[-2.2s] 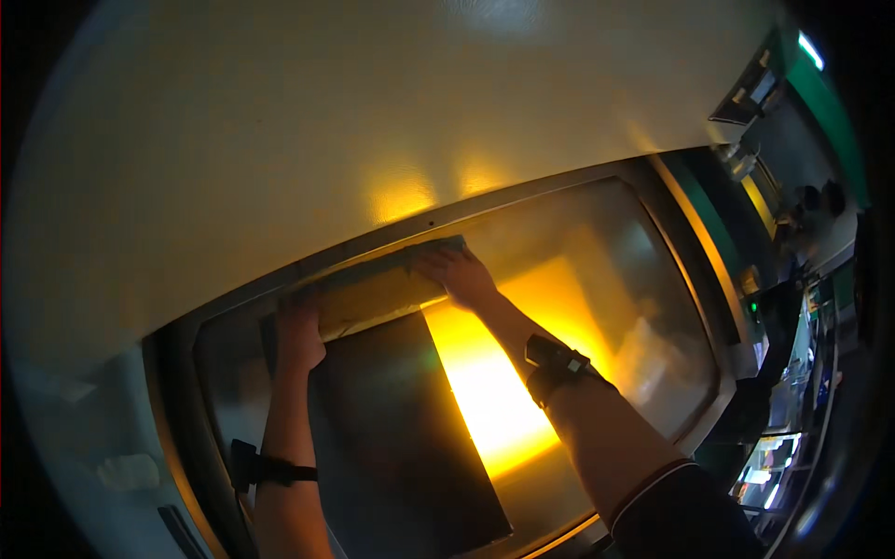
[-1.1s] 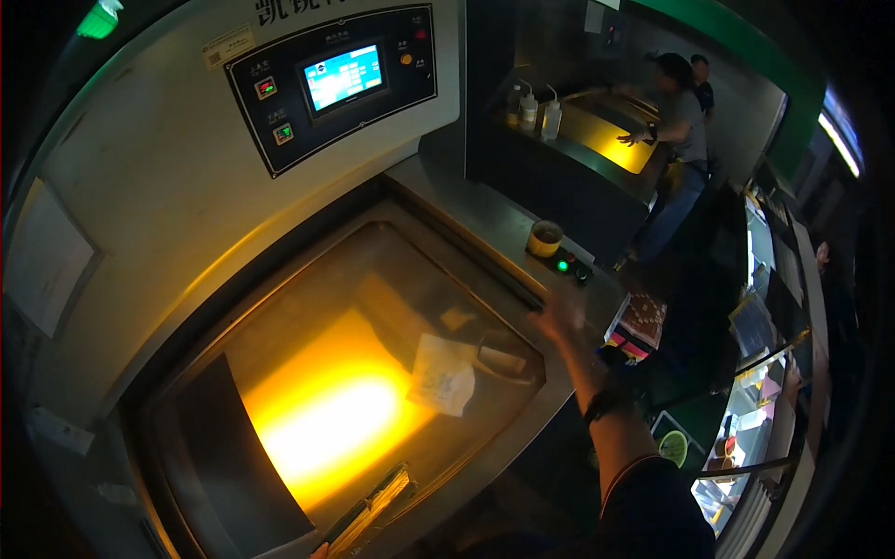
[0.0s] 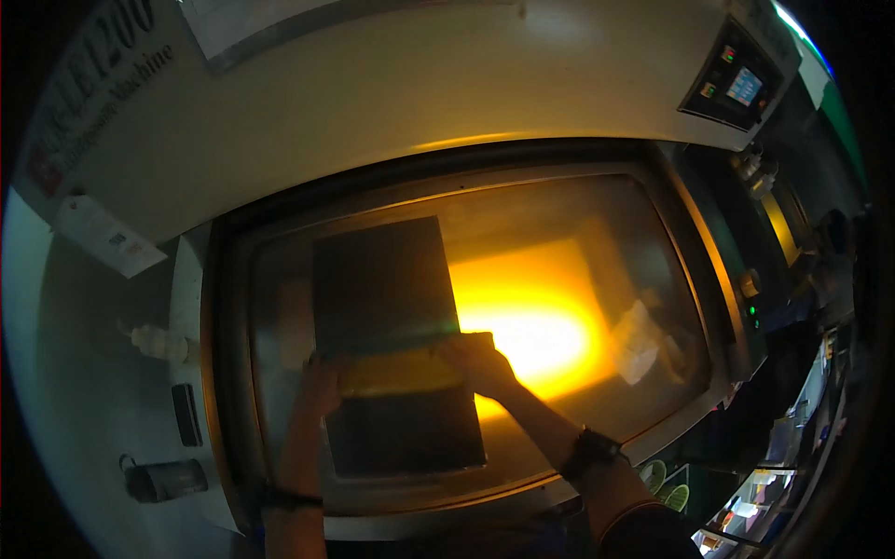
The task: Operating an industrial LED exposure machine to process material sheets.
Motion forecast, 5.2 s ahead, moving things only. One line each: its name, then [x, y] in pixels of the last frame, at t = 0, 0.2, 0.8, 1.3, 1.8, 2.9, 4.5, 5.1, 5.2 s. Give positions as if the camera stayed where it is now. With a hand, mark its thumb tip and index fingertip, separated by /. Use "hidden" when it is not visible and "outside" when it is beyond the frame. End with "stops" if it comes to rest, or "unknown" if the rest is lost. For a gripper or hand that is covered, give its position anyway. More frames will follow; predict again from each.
yellow squeegee with dark edge: [401, 368] [406, 279] [419, 333] [450, 409] [493, 438] hidden hidden hidden hidden
left hand: [342, 381]/[350, 356] [350, 306]/[358, 274] [364, 366]/[367, 340] [381, 437]/[392, 408] [434, 456]/[436, 441] [476, 492]/[489, 505] [399, 449]/[393, 428] [381, 455]/[373, 431] [376, 457]/[368, 432]
right hand: [467, 369]/[447, 347] [475, 281]/[450, 259] [483, 333]/[463, 317] [511, 412]/[493, 389] [547, 542]/[567, 523] [574, 514]/[569, 498] [532, 507]/[571, 501] outside outside

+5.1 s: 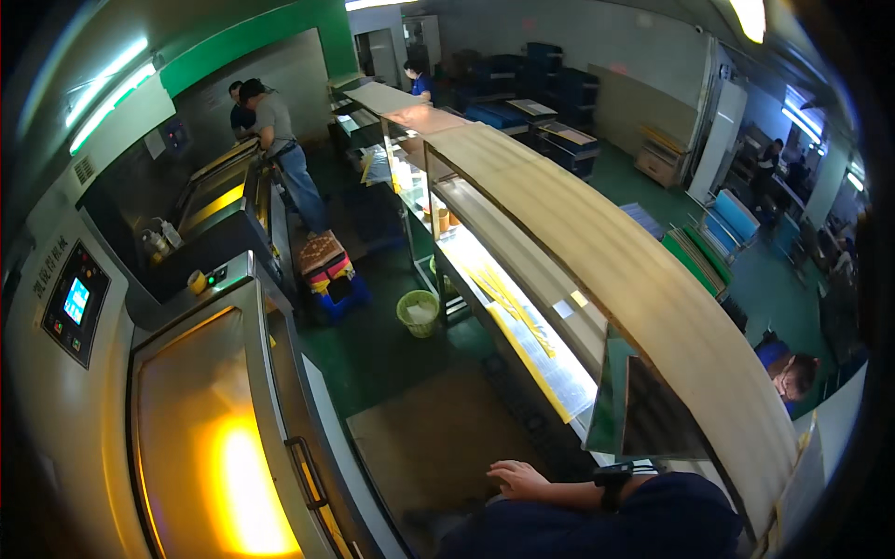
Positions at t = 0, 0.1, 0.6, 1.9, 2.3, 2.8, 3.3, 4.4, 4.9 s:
left hand: outside outside outside outside outside outside outside [423, 534]/[424, 527] [455, 546]/[450, 546]
right hand: [498, 489]/[483, 473] [507, 489]/[495, 478] [419, 510]/[409, 506] [322, 468]/[308, 459] [328, 463]/[311, 454] [324, 467]/[306, 455] [323, 468]/[306, 453] [465, 506]/[462, 494] [505, 504]/[513, 507]

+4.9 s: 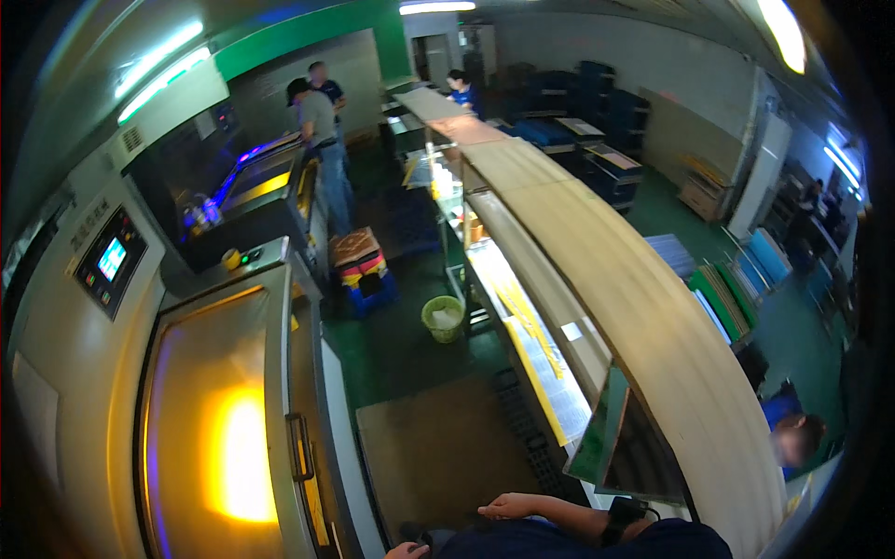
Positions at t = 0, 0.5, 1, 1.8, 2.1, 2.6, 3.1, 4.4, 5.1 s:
left hand: [424, 545]/[420, 544] [400, 531]/[400, 517] [290, 491]/[299, 488] [315, 483]/[323, 479] [309, 467]/[323, 463] [309, 468]/[322, 468] [322, 518]/[328, 513] [330, 506]/[334, 501] [336, 512]/[328, 502]
right hand: [479, 513]/[488, 518] [425, 508]/[416, 504] [325, 528]/[319, 529] [306, 462]/[310, 471] [338, 458]/[334, 459] [333, 467]/[328, 467] [336, 485]/[328, 492] [315, 493]/[316, 493] [332, 499]/[325, 499]

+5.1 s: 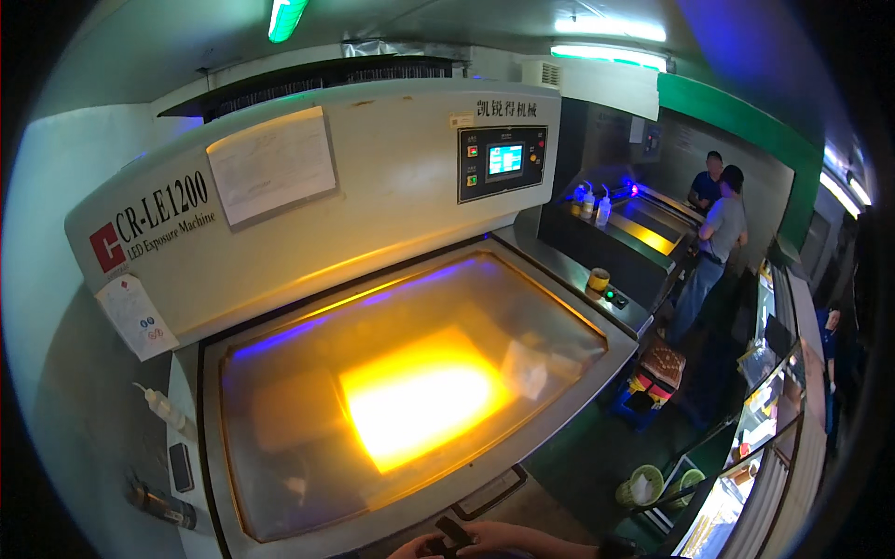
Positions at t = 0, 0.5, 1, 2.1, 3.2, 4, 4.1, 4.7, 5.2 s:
left hand: [439, 554]/[443, 537] outside/[424, 547] [416, 522]/[419, 518] [508, 484]/[507, 489] [494, 519]/[488, 512] [363, 547]/[359, 542] [363, 547]/[360, 542] [399, 523]/[404, 518] [436, 509]/[430, 500]
right hand: [456, 552]/[446, 537] [459, 549]/[452, 541] [466, 503]/[459, 501] [593, 335]/[599, 314] [505, 495]/[486, 487] [404, 547]/[390, 537] [402, 545]/[389, 535] [420, 522]/[410, 512] [440, 493]/[431, 492]

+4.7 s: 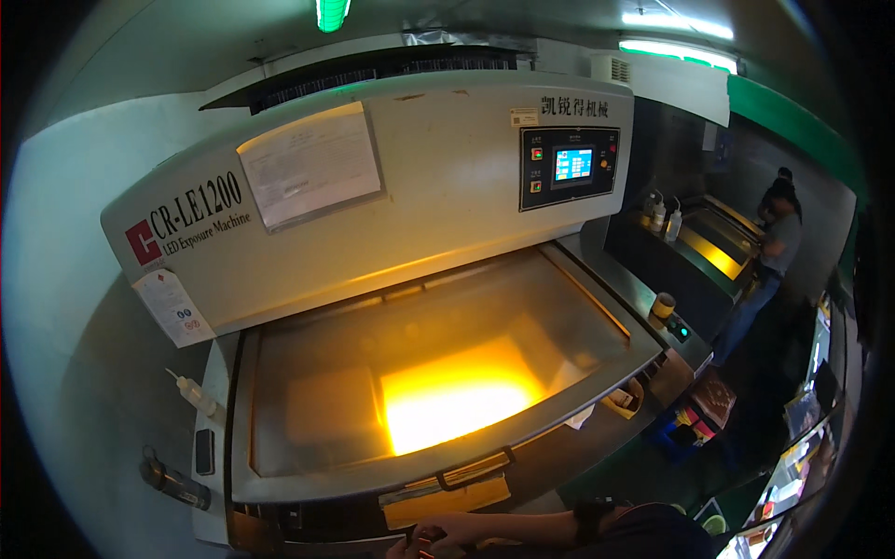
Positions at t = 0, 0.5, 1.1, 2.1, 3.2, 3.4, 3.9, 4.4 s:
dark rectangular material sheet: hidden hidden [349, 377] hidden [358, 455] [356, 450] [363, 463] outside
metal-framed transparent exposure lid with black handle: hidden hidden [402, 376] [394, 399] [418, 338] [410, 338] [302, 385] [302, 385]
left hand: [409, 541]/[416, 537] [449, 535]/[445, 524] [381, 537]/[384, 534] [267, 520]/[270, 488] [314, 488]/[296, 486] [310, 484]/[308, 485] [343, 507]/[336, 496] outside
right hand: [426, 550]/[419, 537] [456, 522]/[448, 518] [464, 463]/[456, 428] [461, 492]/[487, 484] [408, 382]/[408, 376] [428, 371]/[416, 367] [496, 483]/[521, 465] outside

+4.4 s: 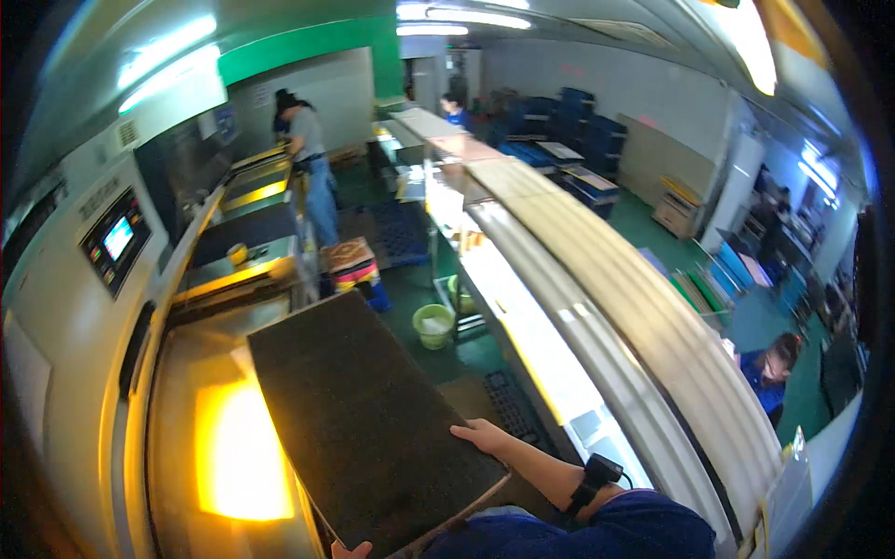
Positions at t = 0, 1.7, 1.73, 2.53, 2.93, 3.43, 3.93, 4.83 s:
dark rectangular material sheet: [371, 419] [590, 381] [590, 381] hidden hidden hidden hidden hidden
left hand: [365, 540]/[361, 527] [449, 528]/[444, 512] [438, 527]/[431, 509] outside outside outside outside/[308, 558] [295, 557]/[300, 554]
right hand: [454, 429]/[451, 440] [478, 504]/[477, 505] [469, 510]/[469, 510] [274, 524]/[281, 532] [248, 532]/[248, 533] [240, 539]/[242, 541] outside/[296, 555] outside/[292, 552]

